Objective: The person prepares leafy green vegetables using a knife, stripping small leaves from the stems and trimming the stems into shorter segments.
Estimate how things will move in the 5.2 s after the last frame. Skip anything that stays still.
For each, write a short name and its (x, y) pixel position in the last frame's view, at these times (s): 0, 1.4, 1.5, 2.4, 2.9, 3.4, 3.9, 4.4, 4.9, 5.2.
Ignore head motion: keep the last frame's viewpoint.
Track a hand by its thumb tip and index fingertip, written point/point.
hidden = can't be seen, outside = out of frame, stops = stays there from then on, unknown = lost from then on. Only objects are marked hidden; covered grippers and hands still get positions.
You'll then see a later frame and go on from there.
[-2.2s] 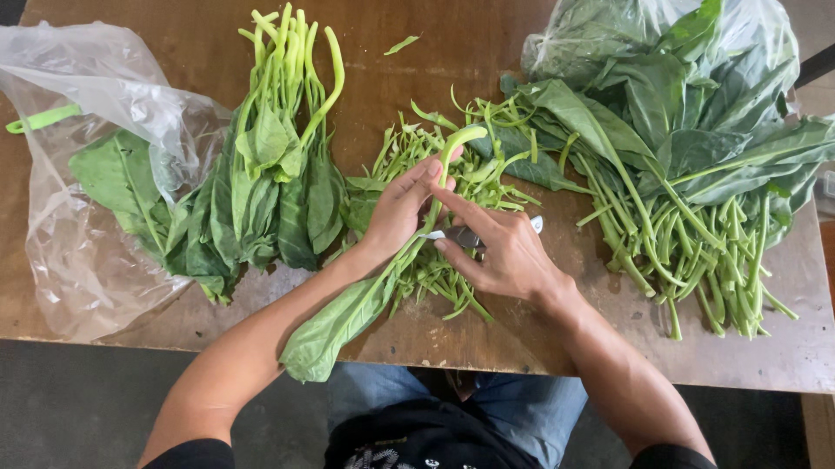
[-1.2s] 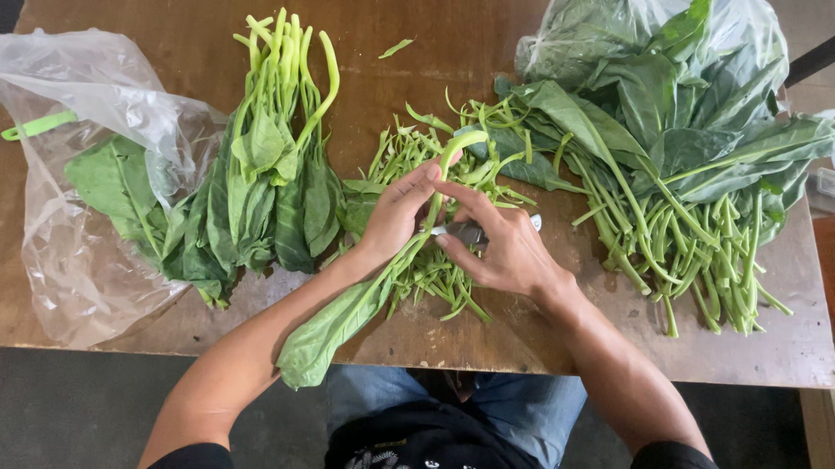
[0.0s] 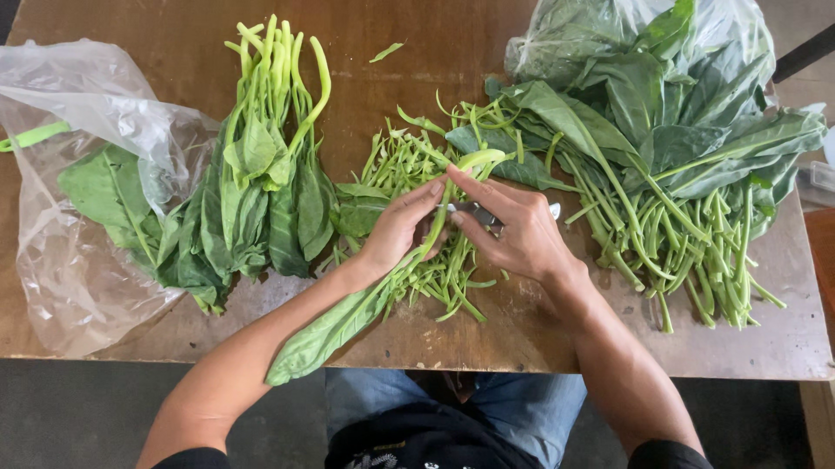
leafy green stalk: (397, 274) (405, 274) (406, 273) (414, 277) (418, 274) stops
small knife: (483, 215) (494, 211) (496, 207) (490, 205) (500, 202) (521, 201) (486, 207) (497, 199) (500, 195) (504, 192)
right hand: (457, 219)/(454, 163) (468, 201)/(453, 170) (470, 199)/(462, 160) (462, 201)/(475, 148) (472, 188)/(469, 149) (534, 153)/(525, 121) (460, 207)/(507, 131) (467, 196)/(493, 137) (472, 190)/(502, 134) (475, 184)/(497, 135)

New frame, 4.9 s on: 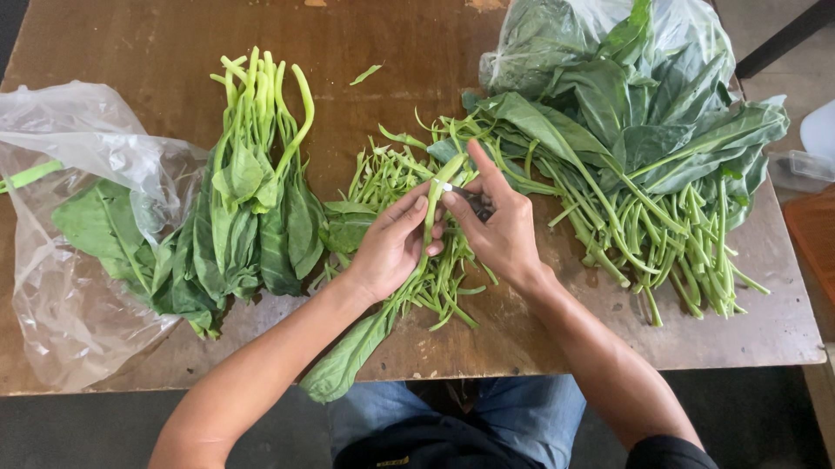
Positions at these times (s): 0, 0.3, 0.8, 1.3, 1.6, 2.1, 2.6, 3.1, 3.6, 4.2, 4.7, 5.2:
small knife: (478, 202) (482, 199) (485, 198) (498, 195) (491, 197) (479, 200) (484, 202) (479, 204) (490, 199) (496, 198) (463, 218) (421, 263)
left hand: (421, 202)/(440, 182) (422, 203)/(444, 182) (423, 201)/(445, 183) (425, 201)/(447, 180) (419, 200)/(438, 177) (411, 196)/(433, 176) (420, 198)/(443, 182) (419, 201)/(441, 185) (423, 201)/(444, 186) (418, 204)/(440, 179) (398, 189)/(414, 167) (395, 185)/(411, 173)
right hand: (451, 198)/(475, 143) (453, 193)/(470, 144) (457, 188)/(468, 147) (472, 175)/(466, 148) (476, 170)/(461, 160) (455, 190)/(469, 148) (462, 182)/(468, 152) (453, 190)/(467, 153) (465, 178)/(466, 153) (464, 180)/(469, 168) (440, 218)/(442, 185) (402, 276)/(388, 210)

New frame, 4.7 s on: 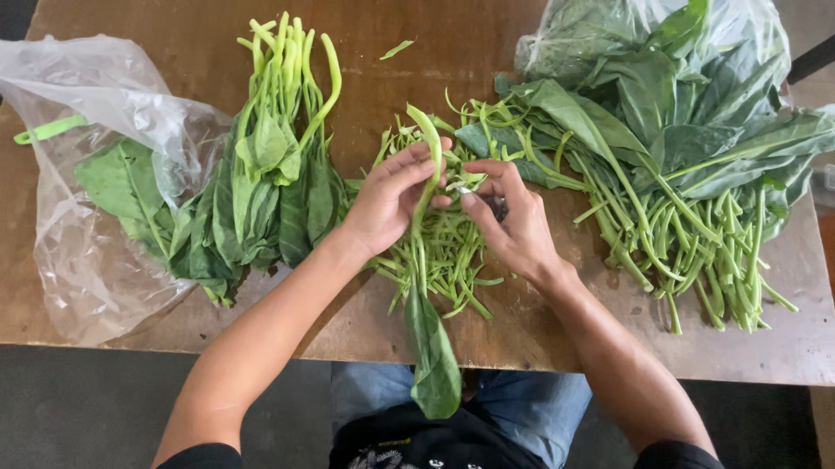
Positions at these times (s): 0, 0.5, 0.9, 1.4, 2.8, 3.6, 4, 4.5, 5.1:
small knife: (493, 202) (446, 244) (447, 241) (452, 230) (457, 225) (468, 215) (475, 208) (479, 204) (489, 202)
left hand: (428, 166)/(446, 144) (426, 161)/(442, 150) (428, 164)/(446, 151) (426, 162)/(446, 151) (427, 166)/(447, 155) (434, 173)/(454, 163) (436, 176)/(455, 162) (437, 180)/(451, 146) (441, 182)/(452, 140)
right hand: (468, 199)/(474, 165) (425, 256)/(417, 187) (430, 252)/(420, 194) (433, 240)/(424, 197) (436, 232)/(430, 191) (446, 221)/(447, 179) (452, 208)/(449, 183) (456, 208)/(459, 150) (462, 209)/(471, 145)

